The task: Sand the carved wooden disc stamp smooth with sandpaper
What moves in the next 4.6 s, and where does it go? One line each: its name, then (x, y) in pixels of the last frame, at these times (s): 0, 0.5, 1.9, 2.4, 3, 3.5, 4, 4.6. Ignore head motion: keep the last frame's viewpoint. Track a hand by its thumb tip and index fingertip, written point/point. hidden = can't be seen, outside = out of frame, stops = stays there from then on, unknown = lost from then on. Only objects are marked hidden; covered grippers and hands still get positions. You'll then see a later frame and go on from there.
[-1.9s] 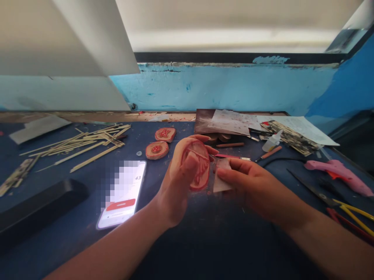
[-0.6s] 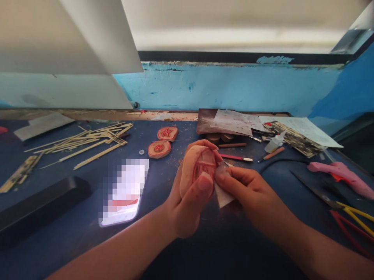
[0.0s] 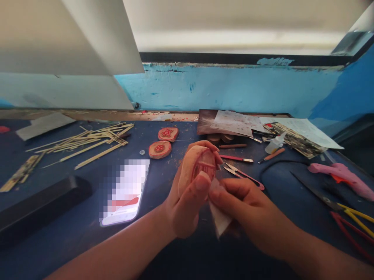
small folded piece of sandpaper: (220, 214) (217, 222) (219, 198) (221, 192) (222, 188) (220, 198) (215, 213) (219, 195)
left hand: (205, 172)/(220, 154) (204, 169)/(219, 155) (196, 158)/(209, 150) (209, 178)/(220, 157) (205, 176)/(218, 158) (200, 172)/(216, 157) (202, 170)/(216, 156) (199, 167)/(214, 154)
right hand: (209, 183)/(215, 209) (209, 188)/(218, 217) (210, 182)/(215, 209) (213, 175)/(218, 200) (215, 177)/(218, 205) (213, 182)/(219, 210) (212, 184)/(221, 211) (212, 187)/(219, 214)

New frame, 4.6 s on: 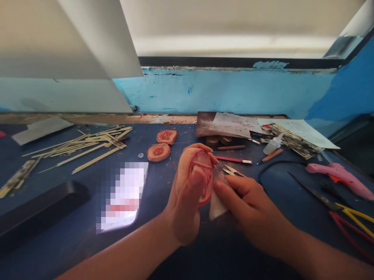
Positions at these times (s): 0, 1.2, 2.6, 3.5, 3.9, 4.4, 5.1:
small folded piece of sandpaper: (218, 198) (214, 227) (217, 217) (215, 225) (216, 217) (215, 220) (217, 203)
right hand: (211, 191)/(218, 218) (210, 192)/(217, 222) (209, 195)/(219, 224) (208, 193)/(221, 223) (215, 184)/(221, 215) (211, 187)/(215, 218) (219, 179)/(229, 209)

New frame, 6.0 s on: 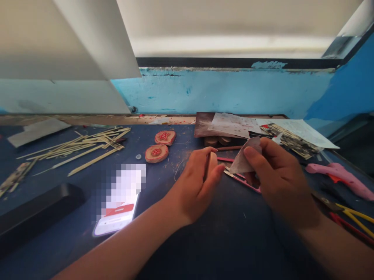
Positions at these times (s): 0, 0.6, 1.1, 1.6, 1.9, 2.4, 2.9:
carved wooden disc stamp with red design: (211, 165) (204, 182) (200, 175) (207, 178) (204, 178) (206, 181) (202, 180)
small folded piece of sandpaper: (245, 158) (250, 166) (231, 180) (220, 192) (212, 197) (209, 206) (215, 198)
left hand: (223, 173)/(220, 156) (194, 146)/(232, 155) (180, 136)/(220, 151) (195, 145)/(223, 157) (193, 147)/(225, 157) (189, 147)/(225, 156) (184, 148)/(220, 153)
right hand: (245, 147)/(248, 162) (247, 159)/(246, 152) (224, 185)/(219, 178) (215, 197)/(210, 193) (217, 199)/(207, 200) (216, 201)/(209, 204) (217, 199)/(209, 200)

